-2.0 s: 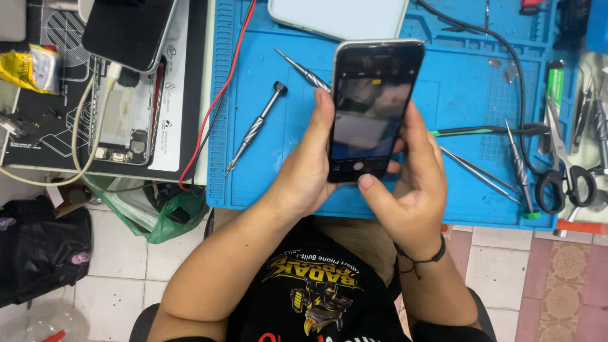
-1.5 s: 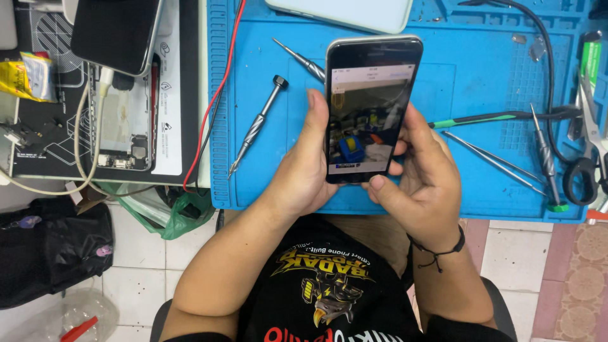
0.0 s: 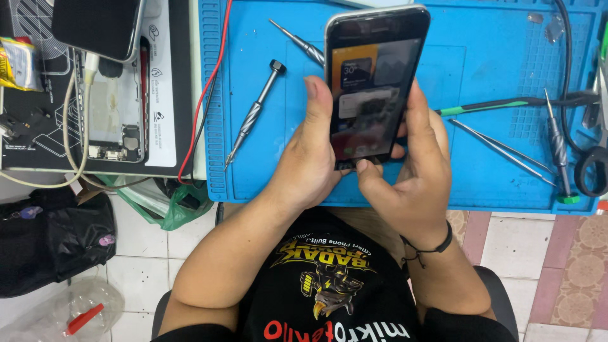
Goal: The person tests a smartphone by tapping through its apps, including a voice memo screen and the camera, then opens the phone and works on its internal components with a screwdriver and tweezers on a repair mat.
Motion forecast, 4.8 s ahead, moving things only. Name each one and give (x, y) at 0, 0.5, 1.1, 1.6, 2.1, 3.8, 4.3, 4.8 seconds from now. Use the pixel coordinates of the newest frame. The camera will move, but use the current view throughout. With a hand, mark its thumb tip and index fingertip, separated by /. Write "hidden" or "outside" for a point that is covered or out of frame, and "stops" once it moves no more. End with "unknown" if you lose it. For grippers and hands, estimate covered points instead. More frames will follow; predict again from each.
smartphone with loose black screen: (372, 87) (378, 94) (376, 123) (347, 159) (351, 159) (350, 150) stops
left hand: (309, 79)/(395, 89) (330, 108)/(396, 100) (365, 200)/(364, 113) (320, 205)/(313, 121) (318, 197)/(338, 123) (298, 204)/(300, 112) (296, 205)/(296, 111) (294, 207)/(291, 115)
right hand: (367, 164)/(417, 90) (343, 168)/(413, 81) (360, 198)/(384, 104) (372, 195)/(358, 123) (374, 195)/(352, 124) unknown

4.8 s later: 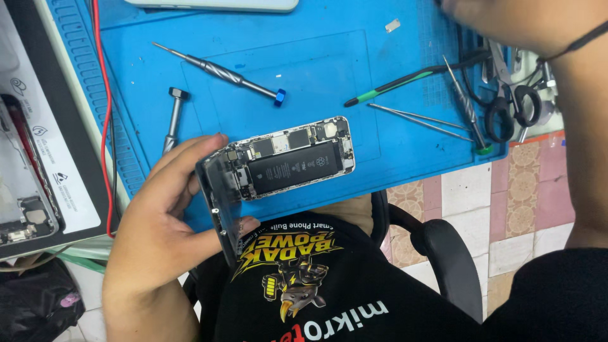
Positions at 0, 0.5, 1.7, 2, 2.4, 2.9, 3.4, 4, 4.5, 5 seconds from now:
smartphone with loose black screen: (287, 160) (286, 159) (285, 161) (284, 160) (284, 159) (285, 162) (287, 160) (275, 164) stops
larger metal shield plate: hidden hidden (413, 33) (407, 46) (387, 65) (390, 64) (393, 63) (374, 65) stops
right hand: (451, 10)/(458, 6) (456, 13)/(470, 11) (426, 34)/(430, 16) (420, 48)/(427, 44) (402, 73)/(401, 61) (403, 64)/(408, 47) (400, 63)/(408, 43) (302, 196)/(255, 134) stops

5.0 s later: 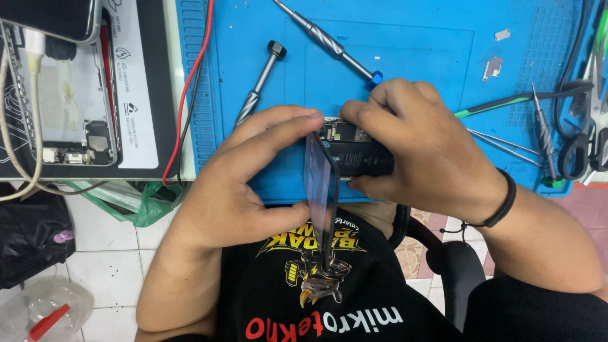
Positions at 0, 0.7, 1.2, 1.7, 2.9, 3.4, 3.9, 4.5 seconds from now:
smartphone with loose black screen: (353, 152) (357, 151) (358, 153) (371, 152) (372, 153) (365, 149) (357, 152) (334, 160)
larger metal shield plate: (492, 68) (492, 68) (492, 68) hidden (431, 129) (428, 134) (364, 132) hidden
left hand: (306, 208)/(316, 120) (308, 205)/(318, 117) (307, 207)/(317, 117) (316, 214)/(318, 116) (318, 210)/(317, 108) (319, 214)/(315, 108) (310, 207)/(312, 109) (309, 206)/(315, 110)
right hand: (361, 190)/(342, 115) (363, 188)/(342, 115) (362, 191)/(343, 115) (447, 118)/(453, 86) (452, 134)/(455, 116) (445, 137)/(443, 123) (385, 132)/(379, 124) (342, 135)/(333, 126)

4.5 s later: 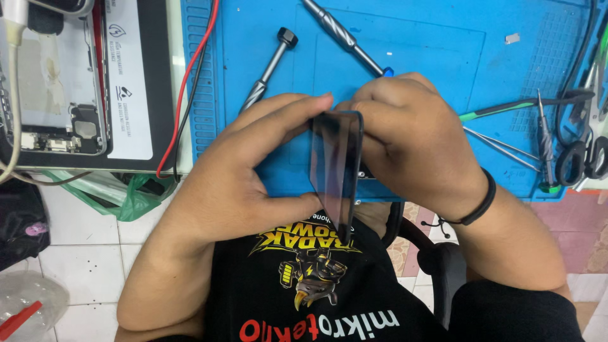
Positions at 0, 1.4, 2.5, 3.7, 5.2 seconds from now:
smartphone with loose black screen: (344, 157) (369, 129) (375, 129) (356, 149) (368, 151)
left hand: (314, 204)/(327, 102) (322, 202)/(324, 104) (312, 203)/(316, 107) (304, 212)/(293, 110) (317, 204)/(312, 107)
right hand: (350, 131)/(342, 121) (314, 189)/(335, 139) (324, 171)/(336, 131) (598, 169)/(597, 156) (400, 323)/(386, 318)

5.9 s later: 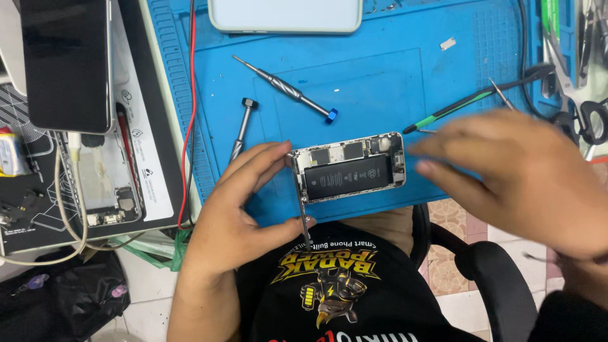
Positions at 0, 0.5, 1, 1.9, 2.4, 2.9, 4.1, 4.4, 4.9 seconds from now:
silver screwdriver with black cap: (238, 143) (238, 144) (309, 68) (473, 33) (470, 34) (487, 41) (494, 89) (452, 62) (478, 80)
left hand: (304, 223)/(287, 146) (301, 222)/(289, 143) (298, 222)/(289, 144) (305, 224)/(286, 146) (306, 223)/(286, 147) (306, 226)/(285, 148) (303, 227)/(284, 149) (304, 224)/(287, 147) (324, 217)/(313, 142)
right hand: (429, 178)/(423, 158) (253, 136)/(236, 128) (361, 62)/(362, 42) (512, 58)/(505, 45) (510, 58)/(504, 44) (529, 67)/(527, 56) (522, 111)/(528, 103) (475, 76)/(477, 70) (508, 93)/(516, 82)

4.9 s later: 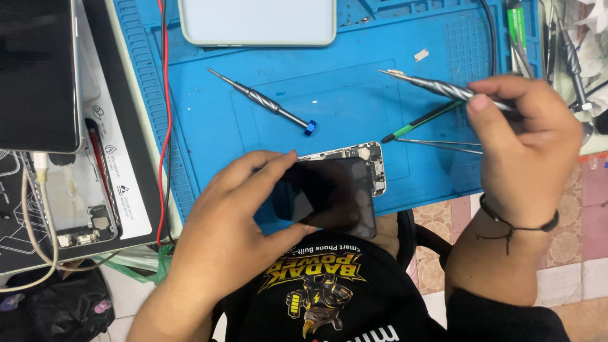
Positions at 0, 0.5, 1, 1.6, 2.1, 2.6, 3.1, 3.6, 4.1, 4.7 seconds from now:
smartphone with loose black screen: (328, 188) (342, 179) (336, 180) (327, 181) (327, 181) (327, 181) (327, 181) (354, 175) (345, 177) (333, 187)
silver screwdriver with black cap: (448, 90) (500, 127) (466, 151) (425, 195) (414, 202) (408, 205) (408, 210) (503, 170) (548, 153) (515, 101)
left hand: (305, 230)/(290, 155) (321, 217)/(312, 152) (330, 211)/(314, 138) (343, 227)/(336, 157) (339, 225)/(322, 155) (336, 229)/(311, 159) (344, 236)/(313, 159) (324, 198)/(330, 153) (339, 219)/(333, 146) (307, 242)/(292, 158)
right hand: (477, 102)/(484, 92) (532, 143)/(538, 135) (500, 164)/(508, 154) (458, 195)/(464, 184) (447, 200)/(452, 187) (439, 203)/(446, 192) (439, 204)/(442, 189) (550, 181)/(547, 176) (580, 172)/(570, 165) (573, 121)/(564, 115)

